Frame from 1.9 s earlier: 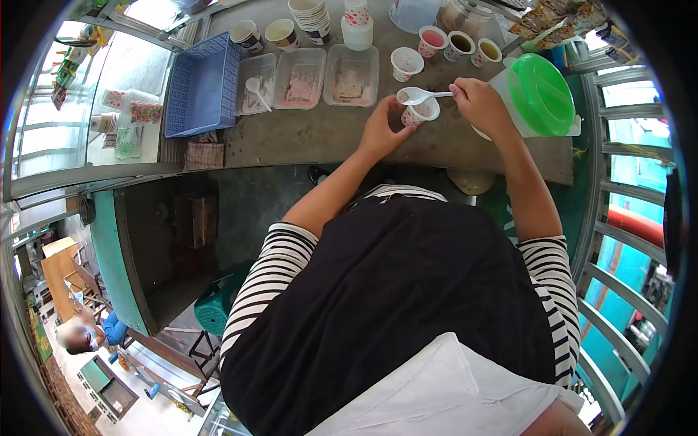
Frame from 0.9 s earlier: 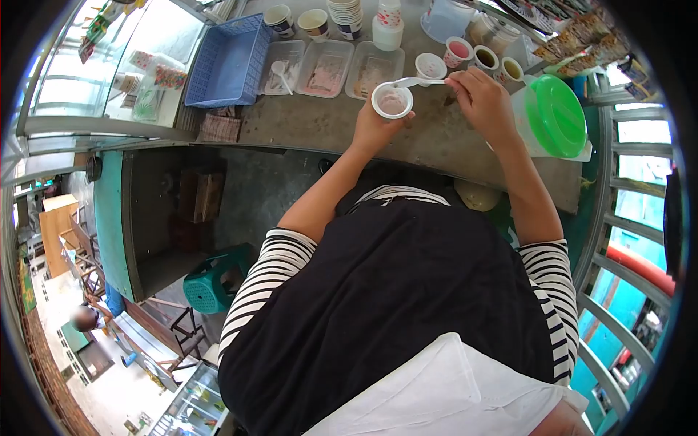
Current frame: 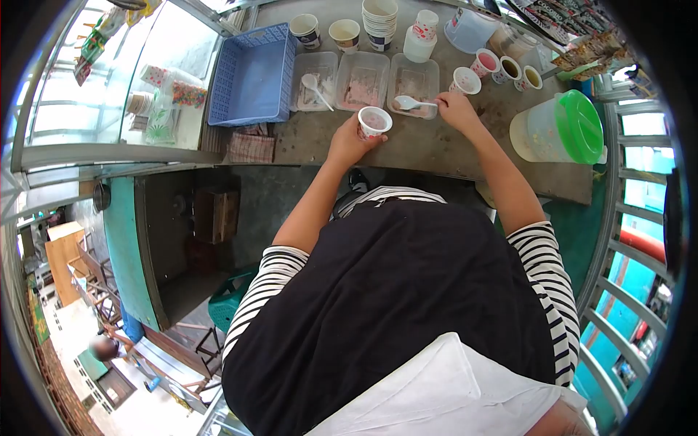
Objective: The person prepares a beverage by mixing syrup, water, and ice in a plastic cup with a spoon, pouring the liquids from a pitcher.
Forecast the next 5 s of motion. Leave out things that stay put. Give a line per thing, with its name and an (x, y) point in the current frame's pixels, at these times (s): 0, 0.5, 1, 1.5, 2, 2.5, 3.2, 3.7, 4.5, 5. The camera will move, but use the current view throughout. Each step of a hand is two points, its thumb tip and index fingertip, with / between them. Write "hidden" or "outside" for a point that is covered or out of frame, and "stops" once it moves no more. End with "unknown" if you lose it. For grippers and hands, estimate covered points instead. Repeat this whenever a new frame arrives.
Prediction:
white plastic cup with red print: (373, 123) (379, 106) (351, 99) (326, 111) (355, 113) (406, 122) (484, 127) (477, 128) stops
white plastic spoon: (416, 104) (414, 95) (383, 80) (421, 97) stops
clear pitcher with green lid: (560, 129) (560, 129) (560, 129) (560, 129) (560, 129) (560, 129) (562, 124) (542, 126) (541, 127) (551, 115)
left hand: (384, 138)/(370, 117) (384, 127)/(374, 104) (358, 116)/(349, 85) (338, 127)/(324, 100) (362, 135)/(356, 107) (410, 143)/(409, 118) (493, 146)/(482, 116) (480, 147)/(470, 116) (475, 144)/(463, 120) (475, 141)/(465, 120)
right hand: (436, 100)/(435, 100) (443, 102)/(439, 99) (416, 95)/(408, 83) (436, 110)/(436, 98) (443, 111)/(443, 101) (591, 174)/(589, 172) (600, 125)/(588, 108) (567, 114)/(556, 96) (555, 114)/(548, 96) (583, 106)/(569, 89)

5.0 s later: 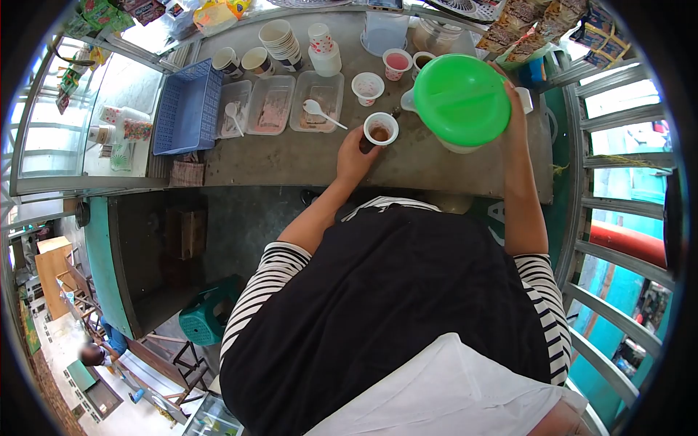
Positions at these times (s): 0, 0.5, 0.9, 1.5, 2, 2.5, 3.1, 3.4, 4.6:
white plastic cup with red print: (378, 131) (380, 135) (377, 146) (343, 163) (291, 154) (237, 150) (229, 151) (231, 151) (225, 140)
clear pitcher with green lid: (462, 104) (470, 117) stops
left hand: (382, 147)/(369, 127) (380, 151)/(370, 130) (373, 164)/(370, 141) (334, 176)/(338, 153) (287, 170)/(286, 146) (241, 163)/(232, 144) (237, 161)/(222, 146) (238, 163)/(222, 145) (235, 152)/(220, 141)
right hand: (501, 82)/(483, 67) (515, 140)/(499, 141) outside/(338, 378) (155, 400)/(145, 371) (209, 140)/(208, 108) (269, 124)/(273, 118) (240, 112)/(248, 106) stops

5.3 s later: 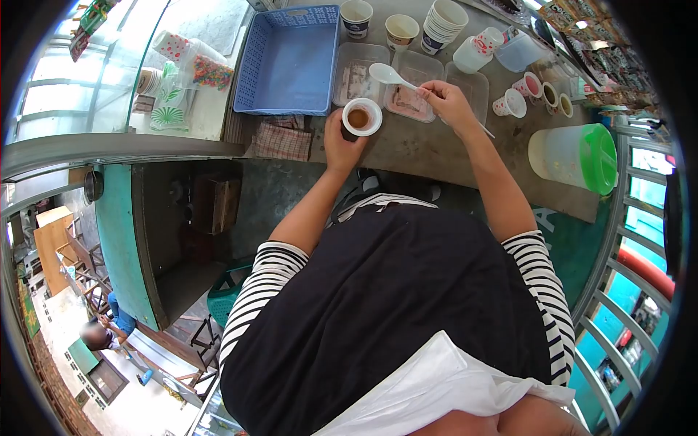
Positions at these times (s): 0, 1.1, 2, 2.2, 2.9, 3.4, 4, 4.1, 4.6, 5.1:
white plastic cup with red print: (361, 118) (468, 151) (506, 159) stops
white plastic spoon: (396, 78) (371, 78) stops
clear pitcher with green lid: (574, 157) (577, 154) (571, 169) (567, 170) (569, 166) (570, 166) (572, 166) (573, 168) (573, 155) (578, 154)
left hand: (366, 130)/(347, 109) (467, 166)/(470, 138) (506, 174)/(500, 151) (507, 175)/(503, 152) (504, 171)/(502, 147) (505, 172)/(501, 149) (507, 172)/(501, 150) (507, 172)/(501, 150) (507, 171)/(500, 147) (510, 170)/(506, 147)
right hand: (417, 91)/(415, 91) (603, 166)/(606, 160) (595, 166)/(589, 147) (587, 166)/(583, 147) (587, 160)/(580, 141) (584, 159)/(579, 139) (588, 159)/(581, 139) (589, 159)/(583, 141) (604, 144)/(592, 128) (612, 159)/(606, 149)

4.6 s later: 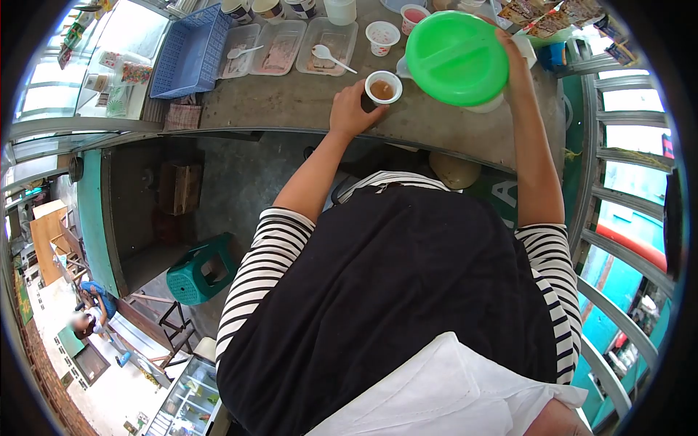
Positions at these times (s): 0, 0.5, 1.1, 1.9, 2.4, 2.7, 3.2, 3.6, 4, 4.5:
white plastic cup with red print: (382, 89) (373, 87) (321, 84) (251, 85) (265, 82) stops
white plastic spoon: (332, 58) (332, 58) (332, 58) (329, 56) (321, 44) (269, 76) (256, 80) (263, 77) (267, 75) (259, 78)
clear pitcher with green lid: (460, 62) (486, 70) stops
left hand: (386, 108)/(371, 83) (382, 103)/(370, 78) (335, 95)/(321, 75) (259, 96)/(253, 75) (271, 95)/(265, 71) stops
right hand: (498, 31)/(477, 21) (543, 70)/(528, 57) (431, 111)/(438, 106) (341, 64)/(348, 63) (333, 50)/(338, 48) (281, 70)/(284, 66) (255, 75)/(256, 73) (263, 76)/(263, 74) (272, 71)/(269, 68) (261, 74)/(261, 72)

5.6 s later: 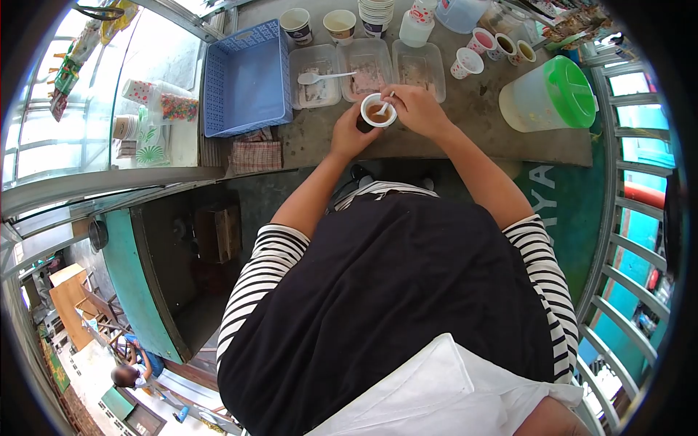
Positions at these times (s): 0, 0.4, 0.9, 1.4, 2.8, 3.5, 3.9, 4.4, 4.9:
white plastic cup with red print: (376, 112) (378, 112) (375, 113) (376, 112) (380, 110) (379, 110) (379, 111) (415, 117) (461, 107)
white plastic spoon: (385, 107) (386, 105) (379, 107) (381, 110) (391, 102) (387, 104) (391, 98) (424, 112) (479, 101)
left hand: (382, 128)/(370, 100) (384, 128)/(371, 102) (382, 129)/(372, 102) (382, 128)/(373, 101) (384, 127)/(372, 101) (384, 127)/(372, 103) (386, 128)/(372, 104) (421, 130)/(408, 107) (464, 122)/(453, 101)
right hand: (389, 99)/(385, 95) (394, 97)/(388, 93) (383, 102)/(380, 100) (391, 105)/(385, 102) (396, 91)/(392, 89) (390, 93)/(387, 90) (395, 91)/(393, 88) (428, 102)/(424, 98) (486, 99)/(483, 91)

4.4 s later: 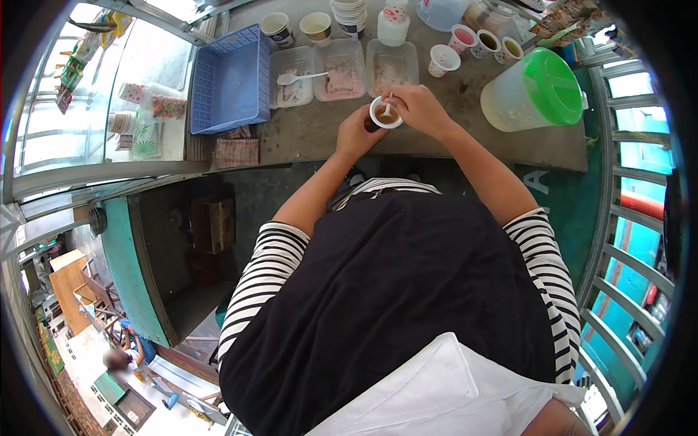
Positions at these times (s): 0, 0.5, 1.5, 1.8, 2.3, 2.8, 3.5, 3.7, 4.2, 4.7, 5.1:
white plastic cup with red print: (384, 114) (434, 105) (427, 105) (429, 105) (431, 110) stops
white plastic spoon: (387, 109) (451, 98) (442, 100) (445, 101) (442, 102) (437, 96) stops
clear pitcher with green lid: (532, 92) (532, 92) (534, 88) (532, 86) (504, 90) (500, 93) (498, 96) (499, 97) (500, 98) (505, 96) (506, 97)
left hand: (389, 128)/(377, 105) (437, 119)/(425, 99) (433, 121)/(417, 99) (434, 121)/(421, 99) (436, 127)/(423, 99) (437, 129)/(426, 103) (438, 129)/(429, 105) stops
right hand: (391, 99)/(387, 96) (456, 95)/(453, 87) (578, 83)/(562, 72) (569, 73)/(553, 61) (533, 65)/(517, 55) (519, 72)/(505, 59) (504, 77)/(492, 60) (505, 77)/(492, 60) stops

